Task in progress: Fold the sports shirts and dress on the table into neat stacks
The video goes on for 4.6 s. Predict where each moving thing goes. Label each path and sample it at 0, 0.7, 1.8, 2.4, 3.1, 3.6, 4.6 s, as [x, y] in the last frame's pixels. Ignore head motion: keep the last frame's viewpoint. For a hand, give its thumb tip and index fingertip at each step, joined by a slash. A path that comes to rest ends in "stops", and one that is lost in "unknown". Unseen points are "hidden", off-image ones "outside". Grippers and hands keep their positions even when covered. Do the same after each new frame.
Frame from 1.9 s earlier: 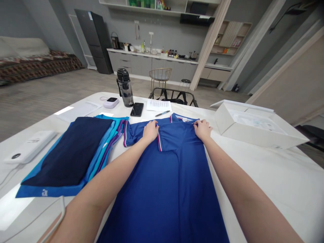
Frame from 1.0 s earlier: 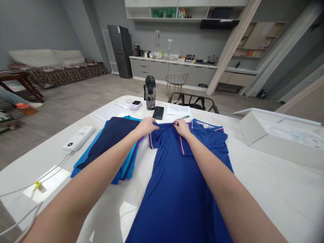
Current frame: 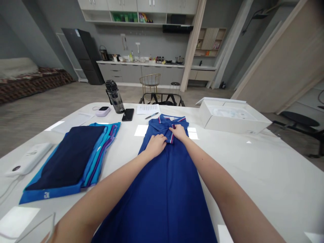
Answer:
royal blue polo shirt: [165, 172] [166, 172] [167, 163] [168, 162] [167, 172] [165, 186] [162, 202]
left hand: [165, 142]/[167, 141] [159, 130]/[162, 125] unknown
right hand: [169, 127]/[172, 130] [184, 133]/[186, 133] [185, 135]/[188, 135] [186, 128]/[187, 133] [183, 130]/[187, 127] [170, 172]/[171, 159] [158, 198]/[156, 192]

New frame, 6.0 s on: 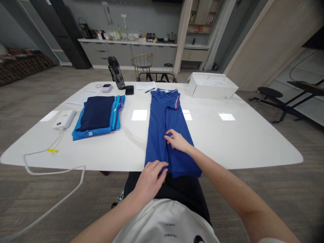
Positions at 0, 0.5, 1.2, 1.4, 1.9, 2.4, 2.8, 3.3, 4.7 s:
royal blue polo shirt: [168, 130] [168, 131] [168, 132] [168, 133] [169, 132] [169, 132] [169, 125] [167, 114] [168, 105]
left hand: [165, 169]/[169, 166] [166, 175]/[175, 169] [170, 181]/[175, 177] [151, 166]/[163, 168] [148, 163]/[154, 169] [154, 164]/[154, 167] [154, 147]/[155, 148] [158, 113]/[155, 114] [159, 88]/[160, 87]
right hand: [165, 136]/[165, 134] [165, 142]/[170, 139] [171, 157]/[174, 157] [177, 158]/[176, 158] [199, 160]/[196, 165] [193, 158]/[192, 159] [193, 142]/[193, 145] [179, 116]/[181, 116] [180, 91]/[181, 93]

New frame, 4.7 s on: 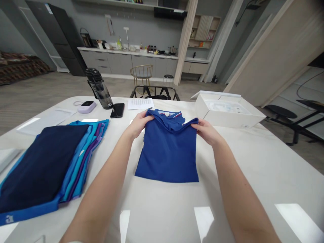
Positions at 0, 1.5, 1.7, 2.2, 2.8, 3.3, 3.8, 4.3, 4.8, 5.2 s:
royal blue polo shirt: [168, 147] [166, 146] [167, 144] [165, 139] [166, 136] stops
left hand: [155, 120]/[157, 117] [156, 126]/[155, 127] [156, 118]/[157, 120] [153, 121]/[152, 114] [155, 118]/[153, 108] [166, 125]/[166, 119] [166, 127]/[165, 121] [166, 144]/[163, 134] [165, 150]/[163, 139] [164, 165]/[166, 152]
right hand: [189, 126]/[190, 127] [181, 128]/[183, 128] [183, 118]/[183, 121] [178, 121]/[180, 117] [181, 118]/[182, 114] [167, 124]/[167, 119] unknown

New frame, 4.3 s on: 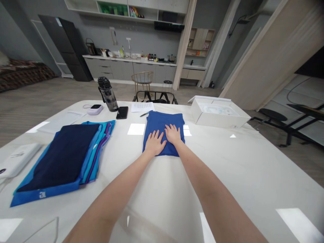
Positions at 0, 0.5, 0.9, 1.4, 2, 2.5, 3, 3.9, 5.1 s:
royal blue polo shirt: [165, 134] [165, 134] [165, 134] [165, 134] [165, 136] [166, 137] [167, 155] [168, 168] [236, 174]
left hand: [166, 142]/[163, 133] [165, 146]/[163, 137] [164, 157]/[165, 148] [146, 162]/[151, 153] [143, 159]/[146, 157] [142, 158]/[147, 156] [138, 183]/[145, 181] [159, 203]/[158, 183] [161, 212]/[166, 197]
right hand: [166, 129]/[166, 126] [171, 146]/[173, 138] [171, 151]/[171, 142] [178, 162]/[180, 152] [188, 160]/[185, 156] [189, 159]/[185, 157] [196, 181]/[191, 180] [184, 159]/[187, 163] [256, 168]/[256, 170]

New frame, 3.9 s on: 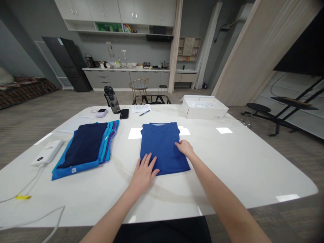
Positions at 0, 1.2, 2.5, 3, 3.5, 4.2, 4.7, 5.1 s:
royal blue polo shirt: [163, 148] [214, 149] [236, 146] stops
navy shirt with gray patterned shoulders: [85, 144] [85, 144] [85, 144] [85, 143] [85, 143] [156, 150] [160, 158] [163, 165]
left hand: [157, 169]/[156, 157] [159, 177]/[163, 167] [152, 168]/[154, 161] [97, 131]/[93, 128] [92, 131]/[94, 131] [179, 169]/[180, 172] [151, 135]/[144, 132] [166, 131]/[163, 126]
right hand: [176, 143]/[179, 146] [231, 145]/[233, 146] [186, 145]/[185, 142] [173, 141]/[173, 140] [173, 141]/[174, 139] [175, 140]/[174, 139] [167, 163]/[164, 153] [165, 175]/[167, 168]

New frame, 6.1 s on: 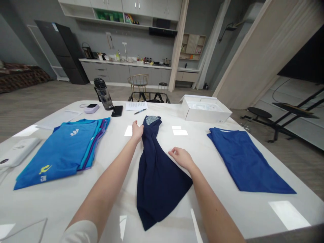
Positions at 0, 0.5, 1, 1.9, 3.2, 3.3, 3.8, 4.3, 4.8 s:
navy shirt with gray patterned shoulders: [158, 172] [155, 170] [154, 165] [152, 156] [155, 141] [154, 141] [155, 141] [154, 142] [141, 152]
left hand: [144, 125]/[142, 121] [152, 131]/[152, 129] unknown
right hand: [169, 152]/[172, 155] [167, 151]/[170, 154] [157, 136]/[158, 138] [168, 124]/[169, 125] [160, 130]/[164, 125] [160, 130]/[164, 124] [162, 130]/[165, 124] [167, 149]/[170, 150] [141, 171]/[141, 170]

